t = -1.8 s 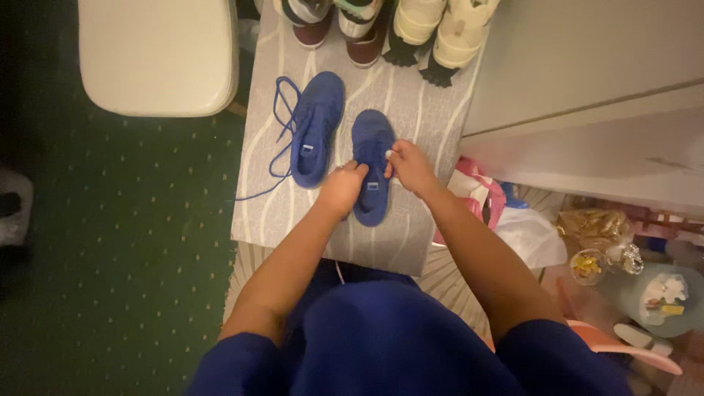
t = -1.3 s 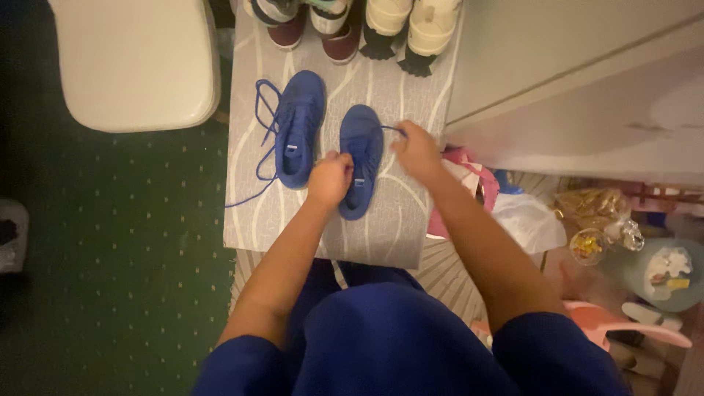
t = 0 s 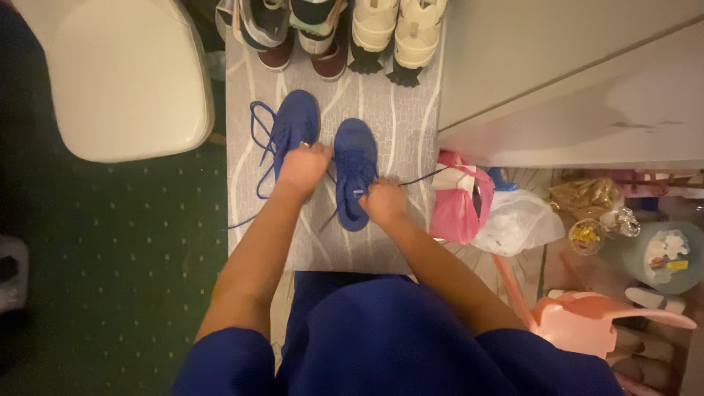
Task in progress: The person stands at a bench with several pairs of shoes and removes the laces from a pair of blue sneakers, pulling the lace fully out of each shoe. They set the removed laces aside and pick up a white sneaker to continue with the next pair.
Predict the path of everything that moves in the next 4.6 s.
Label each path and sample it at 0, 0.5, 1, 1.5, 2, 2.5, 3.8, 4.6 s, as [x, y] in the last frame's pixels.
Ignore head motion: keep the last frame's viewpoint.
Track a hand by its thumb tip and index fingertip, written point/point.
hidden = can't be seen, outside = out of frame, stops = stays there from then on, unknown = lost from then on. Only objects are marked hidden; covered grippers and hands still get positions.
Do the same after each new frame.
blue shoelace: [348, 176] [348, 175] [348, 175] [334, 171] [340, 161] [355, 169] [364, 163] [377, 160]
left hand: [323, 160]/[327, 155] [335, 172]/[332, 165] [344, 181]/[334, 183] [315, 145]/[309, 145] [298, 123]/[294, 124] [341, 189]/[334, 175] [335, 184]/[338, 176] [333, 186]/[334, 178]
right hand: [364, 199]/[374, 193] [362, 198]/[372, 193] [362, 199]/[372, 193] [361, 196]/[372, 194] [370, 200]/[382, 199] [353, 172]/[358, 173] [355, 170]/[357, 168] [385, 150]/[388, 143]

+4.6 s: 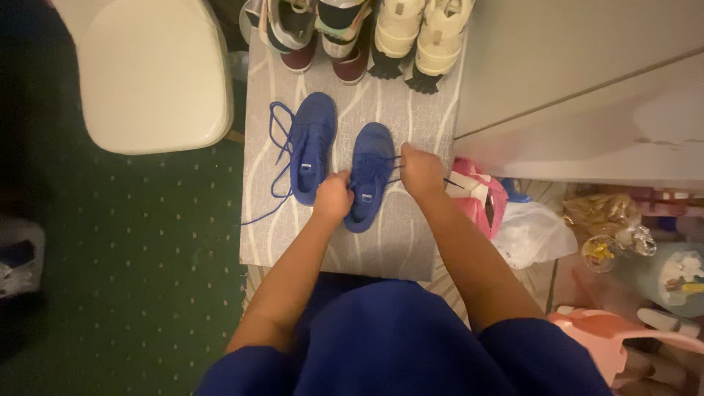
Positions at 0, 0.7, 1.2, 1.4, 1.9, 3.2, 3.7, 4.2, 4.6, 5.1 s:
blue shoelace: [392, 166] [395, 172] [387, 167] [386, 169] [383, 173] [371, 177] [356, 172] [351, 172] [352, 150] [370, 176]
left hand: [346, 189]/[347, 181] [345, 188]/[347, 177] [356, 180]/[354, 170] [355, 176]/[356, 172] [362, 164]/[358, 164] [358, 182]/[355, 185] [354, 176]/[340, 164] [330, 149]/[331, 150] [332, 135]/[328, 118] [368, 195]/[357, 179]
right hand: [401, 156]/[404, 149] [401, 185]/[406, 181] [374, 163]/[399, 128] [372, 178]/[401, 154] [376, 203]/[388, 192] [382, 204]/[393, 203] [382, 202]/[391, 197] [385, 203]/[392, 196] [378, 203]/[393, 204] [377, 189]/[375, 185]

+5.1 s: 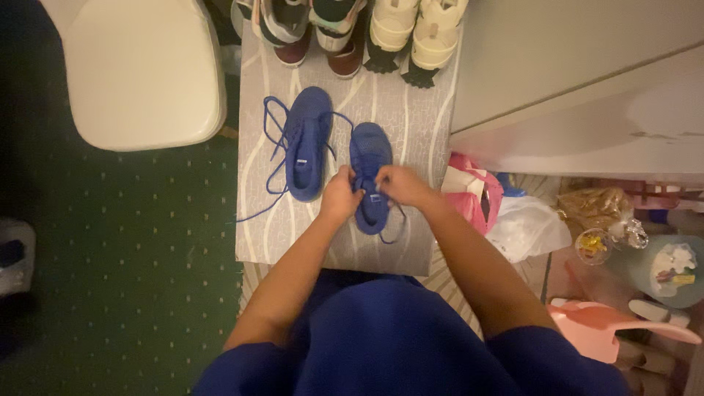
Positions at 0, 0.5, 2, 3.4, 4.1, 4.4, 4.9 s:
blue shoelace: [366, 171] [367, 172] [384, 172] [401, 165] [391, 163] [391, 161] [380, 166]
left hand: [364, 190]/[353, 174] [367, 197]/[354, 177] [347, 189]/[345, 176] [353, 193]/[349, 178] [363, 176]/[359, 173] [360, 169]/[358, 166] [362, 170]/[358, 172]
right hand: [373, 184]/[371, 180] [371, 168]/[376, 166] [396, 160]/[407, 150] [435, 156]/[440, 158] [369, 192]/[380, 190] [378, 193]/[387, 192] [385, 192]/[389, 189]

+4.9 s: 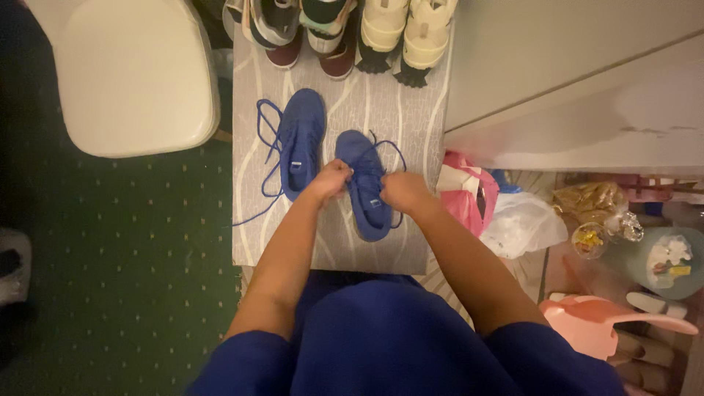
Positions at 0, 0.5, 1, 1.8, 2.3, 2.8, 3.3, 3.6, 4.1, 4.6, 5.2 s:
blue shoelace: [375, 165] [373, 160] [364, 165] [355, 160] [352, 171] [354, 170] [358, 161] [346, 152] [357, 169] [355, 170] [352, 160]
left hand: [357, 169]/[354, 171] [356, 167]/[356, 171] [343, 152]/[344, 146] [322, 134]/[321, 130] [347, 172]/[347, 177] [361, 172]/[356, 189] [335, 136]/[340, 142] [316, 106]/[313, 105] [354, 172]/[335, 170] [361, 172]/[358, 177] [341, 164]/[338, 168]
right hand: [381, 191]/[385, 188] [361, 188]/[372, 179] [356, 201]/[365, 200] [359, 194]/[371, 202] [356, 199]/[366, 195] [352, 193]/[364, 195] [354, 197]/[365, 198] [353, 197]/[365, 199] [351, 185]/[361, 186] [354, 185]/[362, 183] [355, 183]/[365, 188]

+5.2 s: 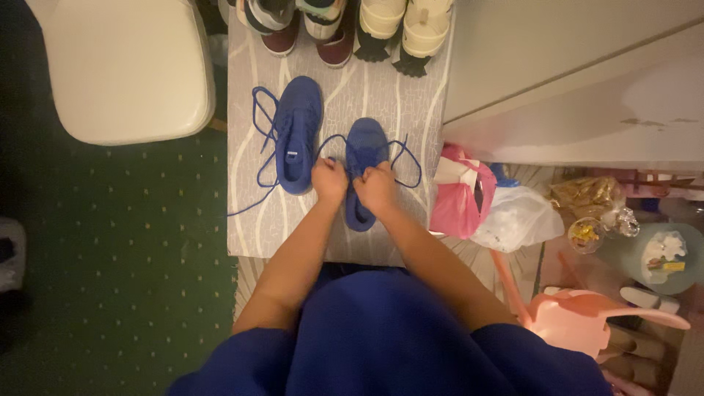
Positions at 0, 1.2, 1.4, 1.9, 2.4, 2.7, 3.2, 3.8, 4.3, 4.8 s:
blue shoelace: [349, 151] [366, 154] [369, 154] [370, 152] [374, 156] [392, 149] [378, 152] [385, 142] [396, 126] [393, 130]
left hand: [338, 154]/[334, 158] [378, 188]/[366, 176] [371, 174]/[359, 164] [376, 190]/[365, 174] [376, 192]/[366, 174] [376, 191]/[366, 173] [375, 191]/[366, 173] [375, 192]/[366, 174] [369, 180]/[359, 165] [362, 152]/[360, 150]
right hand: [351, 174]/[362, 179] [373, 165]/[375, 150] [371, 157]/[373, 148] [368, 146]/[368, 154] [374, 162]/[383, 162] [392, 106]/[389, 112] [375, 144]/[381, 153] [371, 150]/[382, 163] [412, 78]/[412, 81] [378, 153]/[380, 151]

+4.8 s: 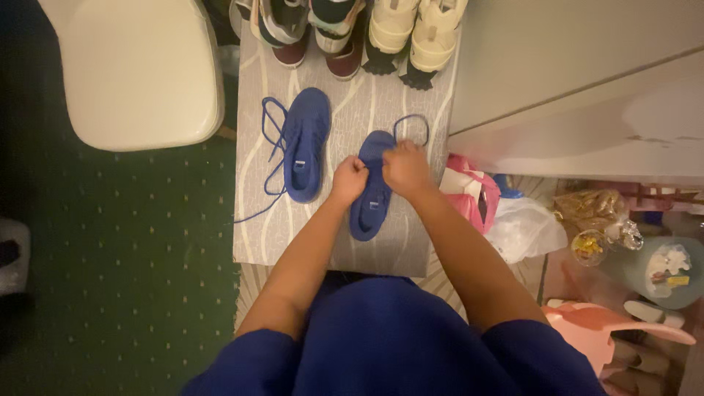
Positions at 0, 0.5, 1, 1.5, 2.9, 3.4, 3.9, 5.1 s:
blue shoelace: [399, 141] [370, 179] [369, 178] [363, 178] [387, 143] [396, 153] [397, 138] [411, 138]
left hand: [368, 162]/[366, 160] [340, 192]/[340, 187] [363, 204]/[359, 193] [345, 183]/[341, 180] [357, 203]/[352, 202] [357, 203]/[353, 203] [360, 203]/[354, 202] [363, 199]/[356, 190]
right hand: [385, 164]/[386, 162] [367, 165]/[377, 165] [380, 162]/[385, 158] [372, 167]/[376, 165] [371, 160]/[362, 152] [404, 134]/[404, 133] [361, 171]/[358, 166] [367, 168]/[374, 164]

